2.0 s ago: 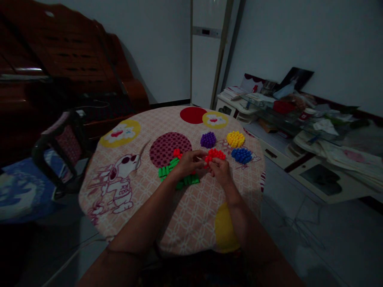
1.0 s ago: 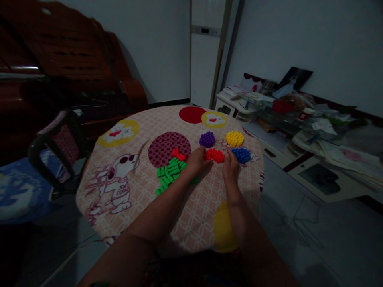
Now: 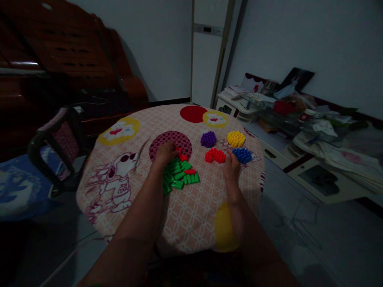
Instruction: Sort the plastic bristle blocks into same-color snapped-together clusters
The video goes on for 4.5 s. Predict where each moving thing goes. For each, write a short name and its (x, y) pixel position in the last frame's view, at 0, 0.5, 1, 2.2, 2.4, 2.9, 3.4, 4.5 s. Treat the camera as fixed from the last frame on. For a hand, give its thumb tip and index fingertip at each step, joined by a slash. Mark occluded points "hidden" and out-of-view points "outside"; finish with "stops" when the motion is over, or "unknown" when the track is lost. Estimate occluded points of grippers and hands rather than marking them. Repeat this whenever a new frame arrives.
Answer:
red bristle block: (178, 150) (207, 152) hidden hidden hidden hidden hidden hidden
red bristle block: (190, 171) (190, 171) hidden hidden (196, 165) (197, 161) (203, 157) hidden
left hand: (177, 153)/(175, 151) (205, 155)/(206, 152) (208, 157)/(209, 156) (193, 169)/(195, 170) (197, 161)/(199, 162) (198, 157)/(199, 158) (201, 156)/(201, 154) (178, 140)/(177, 139)
right hand: (229, 155)/(225, 152) (222, 156)/(218, 151) (211, 158)/(209, 158) (218, 157)/(215, 159) (215, 158)/(212, 156) (215, 158)/(212, 157) (215, 156)/(212, 157) (222, 160)/(217, 159)

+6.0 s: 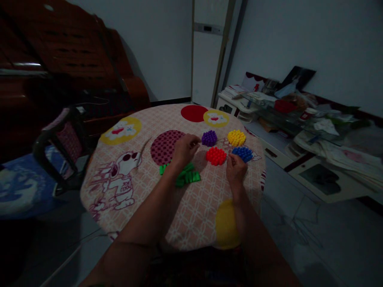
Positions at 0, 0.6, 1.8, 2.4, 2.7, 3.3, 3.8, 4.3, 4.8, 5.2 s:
green bristle block: hidden hidden (177, 162) (177, 162) (177, 162) (177, 162) (178, 161) (220, 172) hidden hidden
left hand: (198, 147)/(201, 144) (163, 153)/(165, 153) (169, 170)/(166, 169) (218, 169)/(221, 167) (219, 173)/(226, 169) (203, 159)/(207, 154) (180, 163)/(179, 161) (221, 176)/(222, 166) (224, 181)/(222, 166) (222, 179)/(222, 163)
right hand: (229, 158)/(225, 158) (183, 167)/(179, 159) (231, 173)/(233, 171) (230, 173)/(230, 172) (232, 173)/(229, 169) (235, 174)/(230, 168) (235, 174)/(230, 169) (237, 173)/(230, 169) (234, 172)/(229, 166) (235, 172)/(230, 166)

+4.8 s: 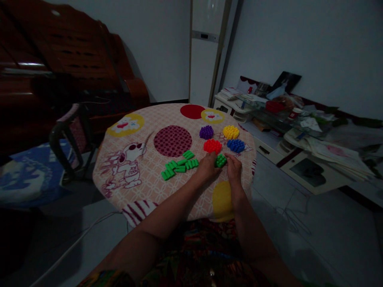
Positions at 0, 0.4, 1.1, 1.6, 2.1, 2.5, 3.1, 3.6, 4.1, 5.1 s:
green bristle block: (189, 155) (189, 155) (202, 152) (210, 159) hidden hidden hidden hidden hidden hidden
green bristle block: hidden hidden hidden hidden hidden hidden hidden (172, 156) (178, 152) (212, 155)
left hand: (219, 168)/(217, 156) (218, 166)/(217, 153) (203, 157)/(204, 150) (211, 164)/(211, 159) (219, 169)/(216, 157) (199, 158)/(199, 151) (181, 155)/(183, 155) (172, 161)/(170, 153) (175, 155)/(176, 152) (211, 154)/(212, 156)

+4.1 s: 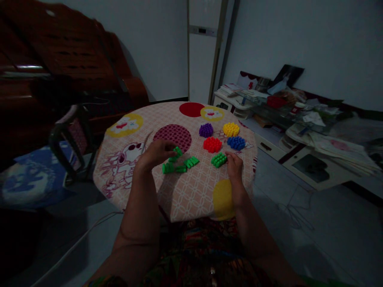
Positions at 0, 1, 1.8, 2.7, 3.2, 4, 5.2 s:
green bristle block: (177, 151) (211, 153) hidden hidden hidden hidden hidden
green bristle block: (168, 168) (168, 168) (170, 167) (225, 160) hidden hidden hidden
green bristle block: (194, 160) (194, 160) (194, 160) (194, 160) (195, 162) (211, 162) hidden
green bristle block: (189, 163) (189, 163) (189, 163) (189, 163) hidden hidden (199, 161)
left hand: (174, 154)/(175, 151) (211, 152)/(211, 154) (166, 167)/(165, 165) (223, 166)/(224, 163) (194, 158)/(192, 156) (208, 163)/(212, 162) (196, 164)/(200, 161)

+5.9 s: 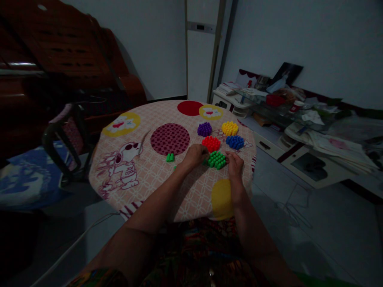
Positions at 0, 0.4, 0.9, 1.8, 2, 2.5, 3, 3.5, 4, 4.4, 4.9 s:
green bristle block: (170, 157) (170, 157) (184, 159) (212, 162) hidden hidden hidden hidden hidden hidden hidden
green bristle block: (179, 169) (179, 169) (179, 169) (179, 169) (179, 169) (179, 169) (183, 166) (188, 164) (207, 163) hidden hidden
left hand: (204, 156)/(206, 156) (206, 156)/(205, 158) (182, 144)/(182, 144) (212, 166)/(213, 164) (215, 169)/(215, 166) (212, 169)/(213, 167) (199, 164)/(198, 160) (186, 168)/(189, 165) (202, 165)/(209, 164) (194, 158)/(198, 155) (220, 174)/(225, 162)
right hand: (229, 156)/(224, 154) (229, 156)/(224, 154) (229, 156)/(224, 154) (229, 156)/(224, 154) (229, 156)/(224, 154) (229, 156)/(224, 153) (229, 156)/(224, 154) (229, 156)/(224, 154) (229, 156)/(224, 154) (229, 156)/(224, 154) (248, 144)/(246, 142)

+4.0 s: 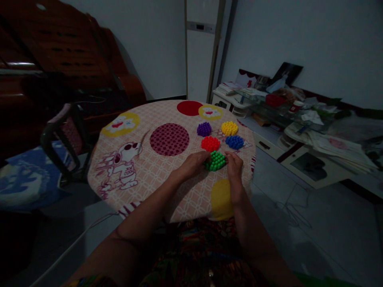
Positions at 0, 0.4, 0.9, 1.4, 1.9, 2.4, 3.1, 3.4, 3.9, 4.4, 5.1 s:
yellow block cluster: (229, 128) (229, 128) (229, 128) (229, 128) (229, 128) (216, 131) (179, 140) (185, 140) (171, 146) (174, 148) (178, 150)
blue block cluster: (234, 142) (234, 142) (234, 142) (206, 147) (164, 153) (158, 151) (160, 162) (160, 162) (160, 162) hidden hidden
red block cluster: (210, 143) (210, 143) (210, 143) (192, 136) (182, 129) (182, 131) hidden hidden hidden hidden hidden
green block cluster: (215, 161) (215, 161) (218, 155) (193, 146) (177, 159) (177, 159) (177, 159) (177, 159) (177, 159) hidden hidden
left hand: (201, 165)/(208, 163) (194, 158)/(198, 155) (220, 174)/(225, 161) (186, 149)/(188, 139) (174, 126)/(175, 121) (185, 151)/(186, 146) (170, 122)/(173, 120) (176, 146)/(175, 132) (163, 132)/(159, 126) (190, 155)/(191, 141) (156, 156)/(155, 145)
right hand: (229, 156)/(224, 154) (229, 156)/(224, 153) (248, 144)/(246, 142) (204, 135)/(202, 136) (201, 123)/(198, 122) (214, 124)/(213, 123) (193, 124)/(190, 121) (219, 129)/(218, 129) (174, 134)/(171, 131) (200, 117)/(202, 115) (164, 132)/(164, 131)

